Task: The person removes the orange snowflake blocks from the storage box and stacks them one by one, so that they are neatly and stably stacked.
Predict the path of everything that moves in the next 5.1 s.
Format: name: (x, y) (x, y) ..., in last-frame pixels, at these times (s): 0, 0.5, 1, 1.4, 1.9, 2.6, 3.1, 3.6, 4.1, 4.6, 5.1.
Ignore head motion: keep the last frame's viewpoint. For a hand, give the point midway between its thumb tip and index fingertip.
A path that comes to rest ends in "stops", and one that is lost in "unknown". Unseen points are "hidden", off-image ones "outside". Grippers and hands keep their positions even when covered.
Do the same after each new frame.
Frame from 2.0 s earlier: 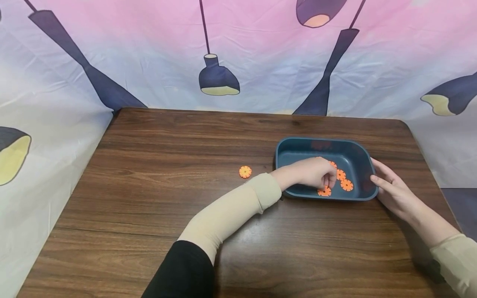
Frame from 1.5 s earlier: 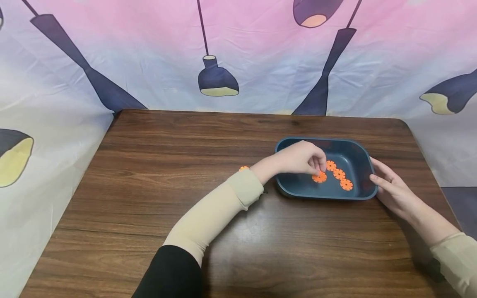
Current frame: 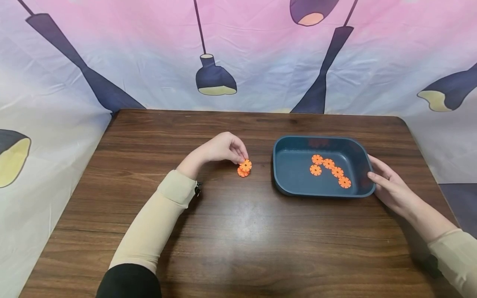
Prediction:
left hand: (238, 160) (236, 164) (236, 164) (236, 164) (242, 155) (273, 145) (303, 154) (312, 161) (313, 166) (313, 170) (313, 170)

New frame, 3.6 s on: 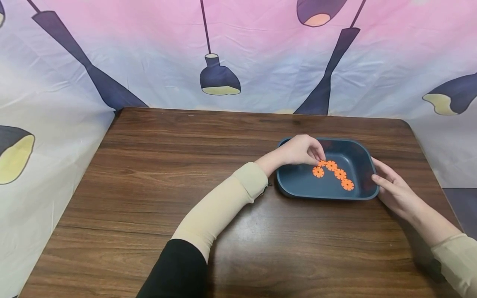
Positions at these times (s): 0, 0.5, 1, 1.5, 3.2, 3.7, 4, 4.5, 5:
orange snowflake block: (318, 172) (318, 172) (319, 172) (319, 172) (285, 154) (258, 154) (249, 160) (246, 168) (246, 170)
left hand: (316, 162) (317, 167) (316, 171) (316, 172) (281, 151) (252, 150) (242, 156) (238, 162) (238, 165)

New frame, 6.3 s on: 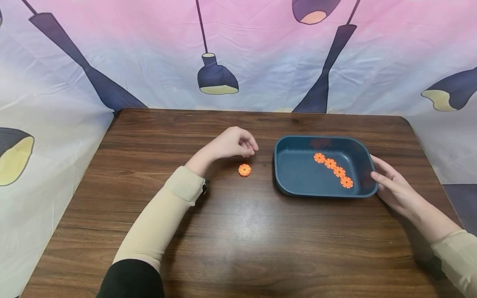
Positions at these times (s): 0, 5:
orange snowflake block: (319, 157) (287, 156)
left hand: (249, 152) (281, 152)

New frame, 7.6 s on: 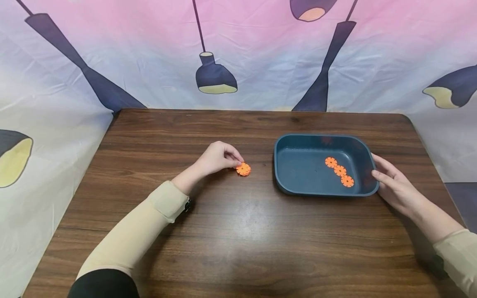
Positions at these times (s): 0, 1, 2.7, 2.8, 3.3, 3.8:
left hand: (236, 164) (237, 164) (291, 147) (296, 148) (312, 152) (323, 157)

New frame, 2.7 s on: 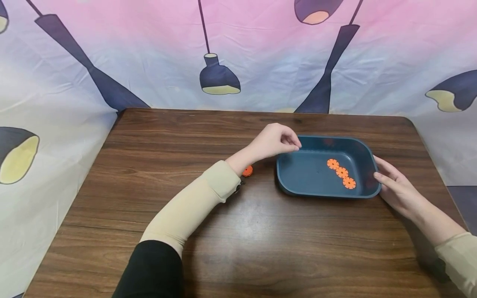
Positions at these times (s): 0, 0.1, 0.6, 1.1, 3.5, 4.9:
orange snowflake block: (332, 164) (332, 164) (332, 164) (332, 164) (326, 168) (309, 159)
left hand: (293, 148) (298, 149) (315, 154) (326, 159) (326, 171) (306, 155)

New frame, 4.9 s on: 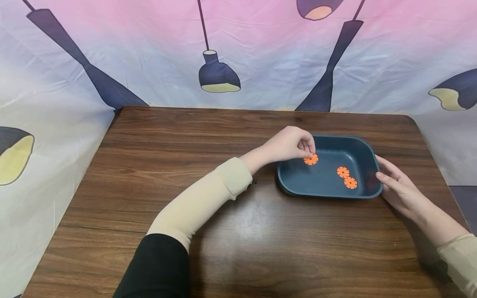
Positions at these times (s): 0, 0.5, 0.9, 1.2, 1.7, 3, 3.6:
orange snowflake block: (311, 159) (296, 154) (281, 158) (269, 161) (249, 162) (246, 168) (246, 168)
left hand: (307, 155) (290, 151) (275, 154) (263, 157) (243, 158) (239, 164) (239, 164)

